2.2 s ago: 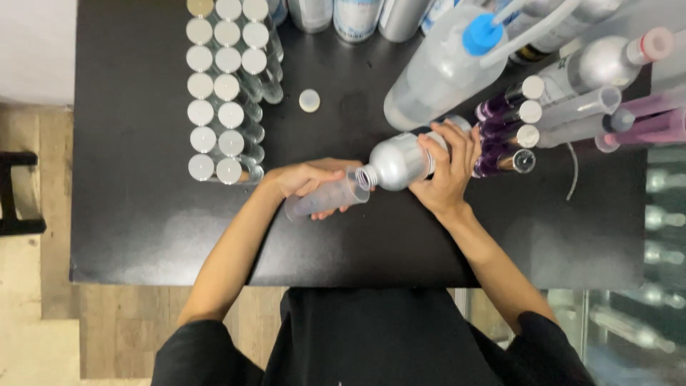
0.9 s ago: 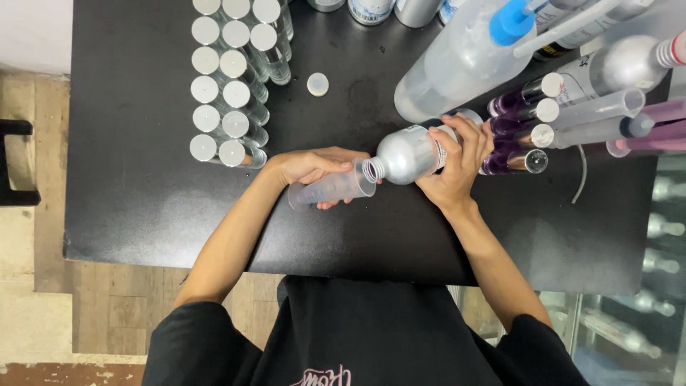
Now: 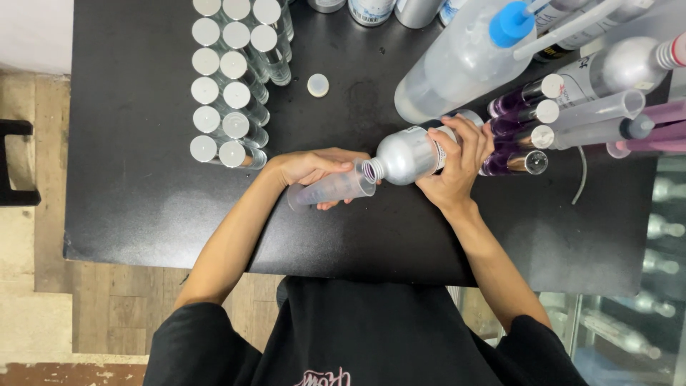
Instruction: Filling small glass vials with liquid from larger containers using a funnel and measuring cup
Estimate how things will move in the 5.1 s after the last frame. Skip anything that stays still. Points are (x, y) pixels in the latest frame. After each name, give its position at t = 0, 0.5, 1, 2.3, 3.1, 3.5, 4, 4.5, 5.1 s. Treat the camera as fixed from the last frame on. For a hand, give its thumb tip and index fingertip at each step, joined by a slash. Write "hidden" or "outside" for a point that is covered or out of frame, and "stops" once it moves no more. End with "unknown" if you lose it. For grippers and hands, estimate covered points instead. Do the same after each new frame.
left hand: (357, 160)/(364, 192) (352, 167)/(377, 176) (353, 167)/(379, 172) (353, 166)/(385, 165) (352, 166)/(385, 164) (352, 166)/(383, 164) (351, 167)/(382, 165) stops

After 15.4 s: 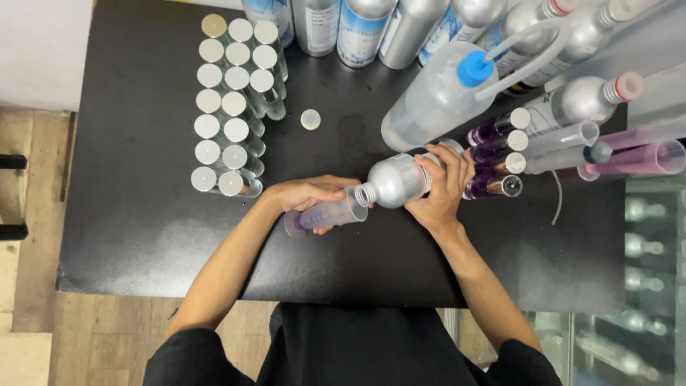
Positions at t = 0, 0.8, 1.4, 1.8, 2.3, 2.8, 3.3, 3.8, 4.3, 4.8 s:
silver aluminum bottle: (412, 176) (412, 175) (416, 179) (426, 173) (425, 174) (423, 175) (409, 181) stops
clear plastic measuring cylinder: (327, 213) (327, 214) (338, 198) (340, 192) (342, 191) (328, 200) (322, 213) stops
left hand: (346, 196)/(375, 188) (345, 197)/(375, 187) (328, 206)/(363, 182) (328, 203)/(360, 174) (329, 206)/(358, 174) (327, 187)/(362, 187) (336, 193)/(367, 205) (339, 192)/(366, 203) (340, 193)/(368, 197) (340, 193)/(371, 192)
right hand: (407, 168)/(417, 158) (402, 171)/(418, 160) (397, 176)/(435, 155) (399, 174)/(447, 149) (399, 175)/(447, 149) (399, 176)/(445, 151) (393, 180)/(424, 159) (400, 172)/(416, 162) stops

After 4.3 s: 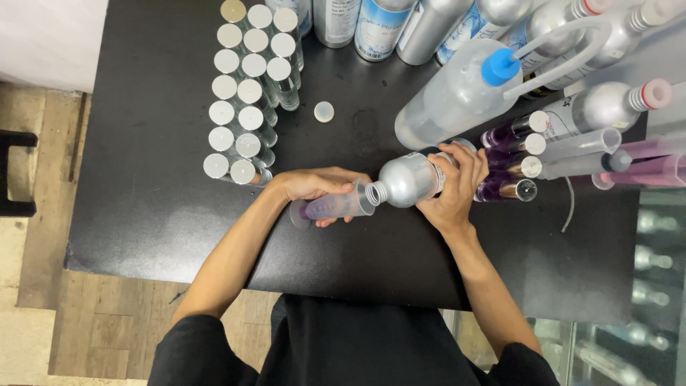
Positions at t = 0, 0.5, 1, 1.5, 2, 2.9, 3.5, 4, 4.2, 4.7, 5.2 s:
silver aluminum bottle: (422, 174) (422, 173) (423, 174) (423, 173) (423, 173) (455, 166) (460, 161) (458, 164) (451, 168) (428, 174) (424, 174)
clear plastic measuring cylinder: (333, 205) (334, 206) (334, 206) (334, 205) (334, 205) (353, 170) (353, 173) (348, 175) (348, 181) (340, 200) (339, 203)
left hand: (352, 186)/(379, 193) (352, 187)/(383, 187) (352, 190)/(384, 184) (352, 190)/(384, 183) (351, 190)/(384, 187) (339, 176)/(374, 155) (332, 183)/(372, 162) (326, 176)/(373, 168) (333, 161)/(376, 170) (349, 180)/(381, 192) (347, 188)/(379, 194)
right hand: (414, 168)/(431, 158) (411, 169)/(431, 158) (411, 168)/(432, 157) (411, 168)/(433, 157) (412, 168)/(433, 158) (420, 173)/(473, 153) (425, 174)/(472, 152) (422, 175)/(470, 153) (416, 174)/(469, 152) (410, 172)/(449, 153) (419, 169)/(435, 155)

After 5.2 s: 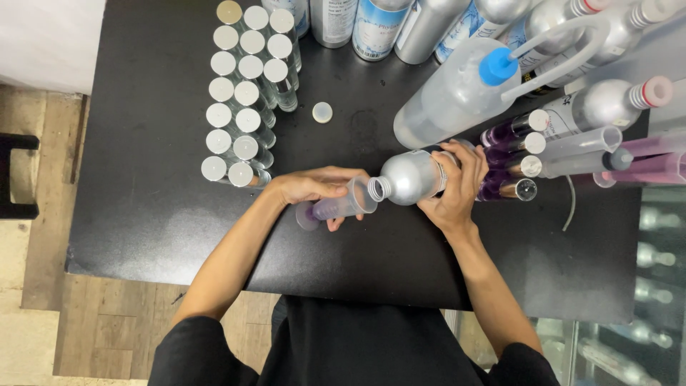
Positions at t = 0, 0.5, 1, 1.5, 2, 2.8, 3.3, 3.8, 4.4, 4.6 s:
silver aluminum bottle: (423, 174) (422, 173) (422, 173) (421, 172) (421, 172) (421, 173) (421, 172) (434, 175) (456, 162) (456, 161)
clear plastic measuring cylinder: (338, 204) (335, 204) (333, 206) (332, 206) (332, 206) (333, 206) (333, 206) (352, 178) (342, 155) (340, 155)
left hand: (345, 189)/(378, 194) (348, 191)/(375, 192) (350, 193)/(381, 187) (348, 195)/(380, 191) (349, 195)/(381, 189) (349, 194)/(381, 190) (349, 194)/(382, 188) (339, 185)/(371, 151) (327, 163)/(353, 122) (321, 157)/(352, 121)
right hand: (418, 168)/(434, 155) (422, 166)/(430, 157) (423, 167)/(428, 158) (425, 167)/(428, 157) (424, 166)/(429, 157) (423, 167)/(428, 158) (425, 166)/(429, 157) (419, 171)/(456, 154) (421, 177)/(469, 150) (422, 178)/(470, 149)

